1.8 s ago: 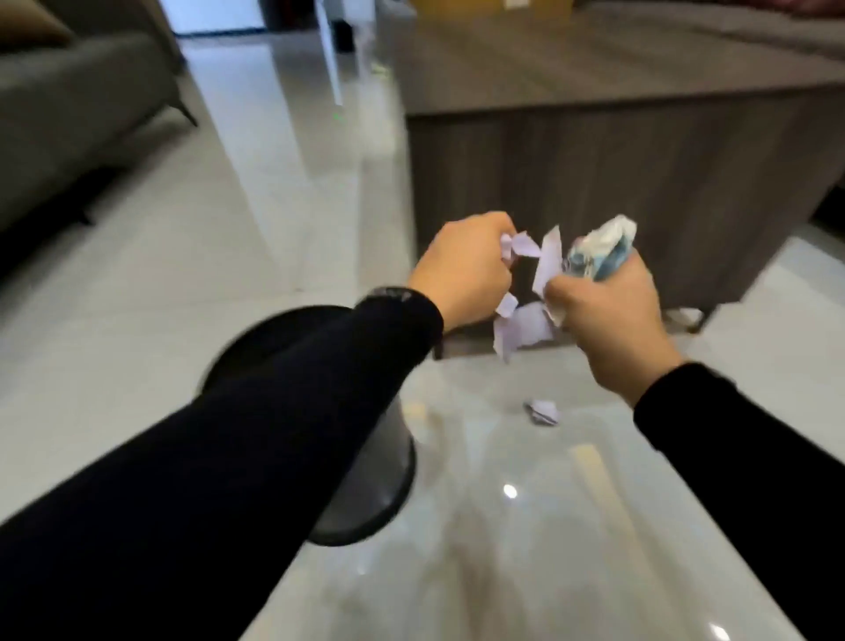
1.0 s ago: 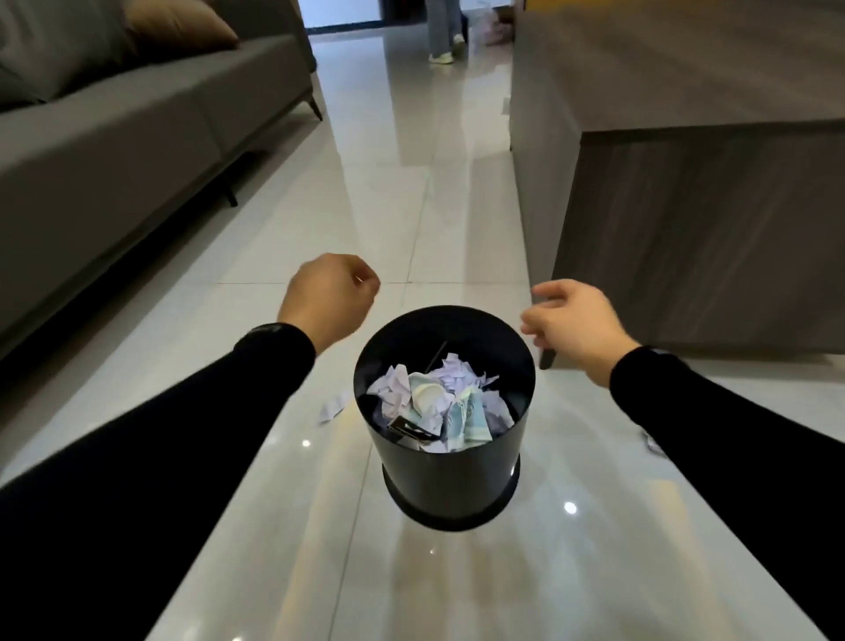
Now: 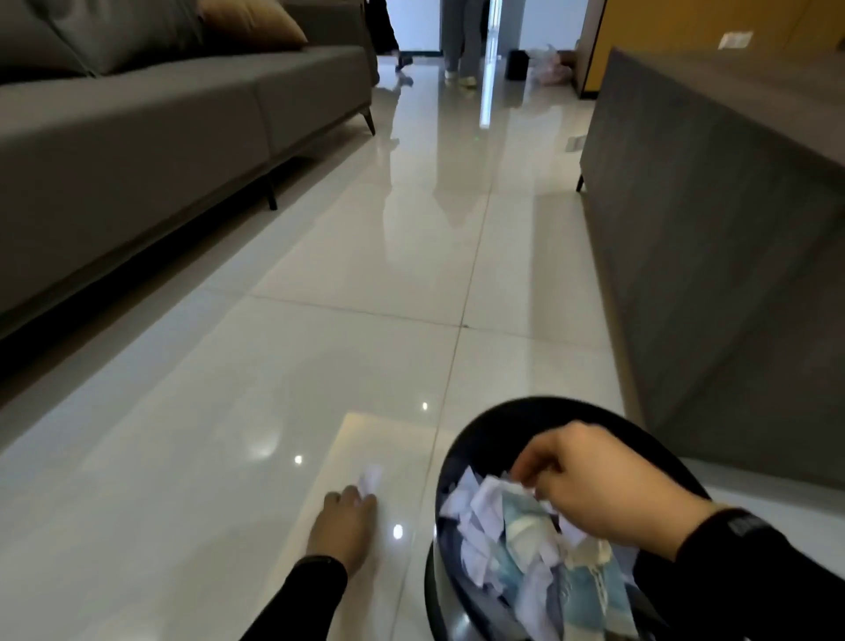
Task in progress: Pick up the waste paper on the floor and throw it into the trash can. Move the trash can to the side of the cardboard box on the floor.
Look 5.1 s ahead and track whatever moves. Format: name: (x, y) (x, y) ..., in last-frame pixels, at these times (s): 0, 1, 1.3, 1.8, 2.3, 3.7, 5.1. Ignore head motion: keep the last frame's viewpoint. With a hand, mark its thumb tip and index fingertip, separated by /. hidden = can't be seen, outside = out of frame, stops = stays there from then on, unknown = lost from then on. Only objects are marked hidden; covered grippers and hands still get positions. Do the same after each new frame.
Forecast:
folded lilac paper scrap: (799, 607) (799, 607) (799, 607) outside (833, 484) hidden hidden
left hand: (361, 528)/(369, 503) outside outside outside outside unknown
right hand: (542, 469)/(503, 480) outside outside outside outside unknown

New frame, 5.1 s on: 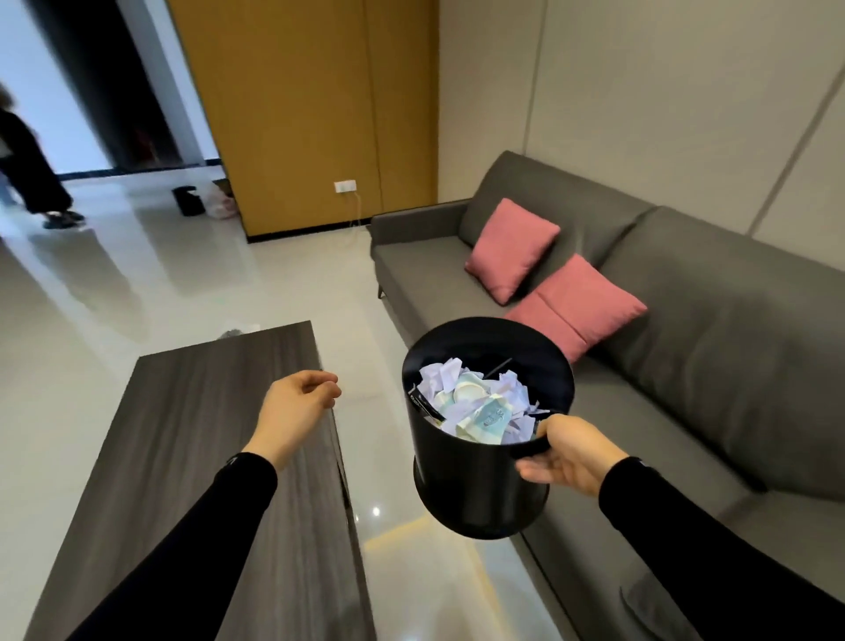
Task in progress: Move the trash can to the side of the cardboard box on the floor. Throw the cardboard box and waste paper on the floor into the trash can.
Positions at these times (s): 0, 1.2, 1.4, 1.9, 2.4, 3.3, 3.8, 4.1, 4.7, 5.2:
black trash can: (486, 426) (343, 240) (329, 232) (294, 215) (268, 222) (292, 298) stops
white cardboard box with white paper: (235, 333) (235, 333) (235, 333) (235, 333) (235, 333) (235, 333) (235, 333) (242, 331) (241, 269) (276, 263)
left hand: (332, 386)/(340, 381) (271, 216)/(273, 214) (262, 205)/(264, 205) (233, 193)/(235, 194) (217, 201)/(219, 202) (251, 295)/(252, 297) (233, 326)/(219, 324) (237, 333)/(229, 337) (240, 276)/(235, 279) (279, 274)/(279, 280)
right hand: (542, 441)/(519, 433) (363, 218)/(355, 224) (348, 208)/(343, 215) (306, 194)/(302, 200) (283, 213)/(279, 209) (297, 291)/(298, 294) (250, 325)/(266, 331) (242, 329)/(251, 336) (240, 277)/(247, 283) (286, 276)/(285, 279)

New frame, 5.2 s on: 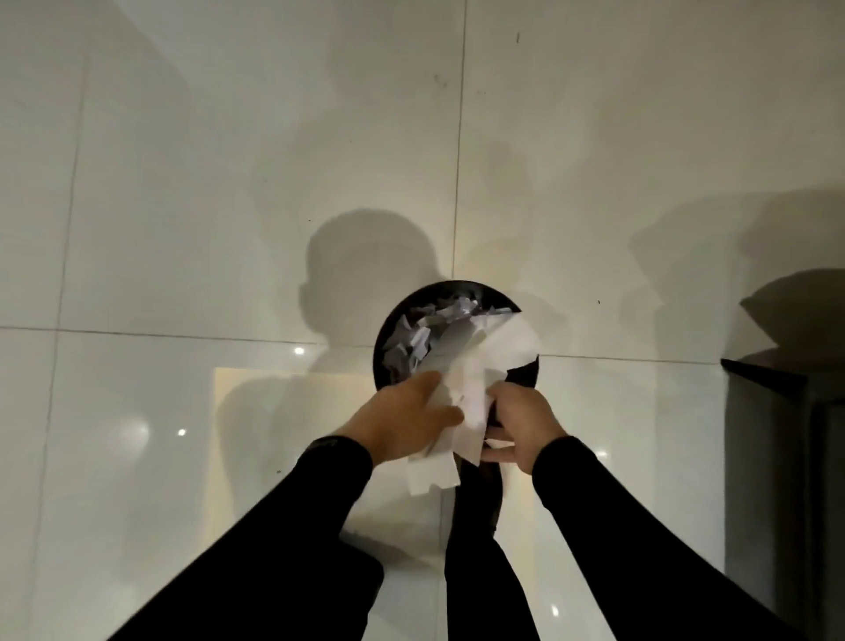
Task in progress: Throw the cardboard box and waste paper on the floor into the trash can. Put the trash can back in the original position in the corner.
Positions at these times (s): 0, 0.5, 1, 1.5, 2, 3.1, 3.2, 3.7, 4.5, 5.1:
black trash can: (452, 346) (452, 346) (452, 346) (460, 361) (446, 303) hidden hidden hidden hidden hidden
white cardboard box with white paper: (467, 383) (496, 378) (447, 374) (405, 349) stops
left hand: (459, 409)/(446, 387) (469, 439)/(455, 421) (461, 401)/(431, 404) (369, 372)/(352, 356) (264, 329)/(280, 329) unknown
right hand: (485, 392)/(476, 395) (460, 350)/(497, 342) (478, 332)/(498, 355) (507, 407)/(500, 409) (488, 398)/(476, 400) unknown

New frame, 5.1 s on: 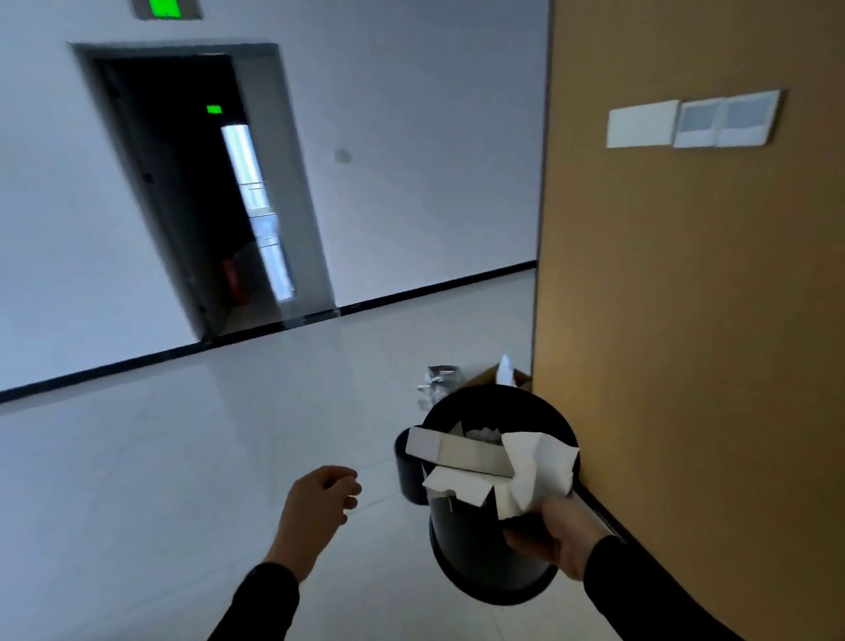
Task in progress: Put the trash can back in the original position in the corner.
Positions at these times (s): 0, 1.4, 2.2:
black trash can: (499, 496) (676, 545) (654, 601)
left hand: (350, 483)/(361, 477) (604, 480)/(611, 484) (608, 530)/(615, 534)
right hand: (534, 517)/(520, 504) (670, 578)/(665, 583) (643, 632)/(637, 636)

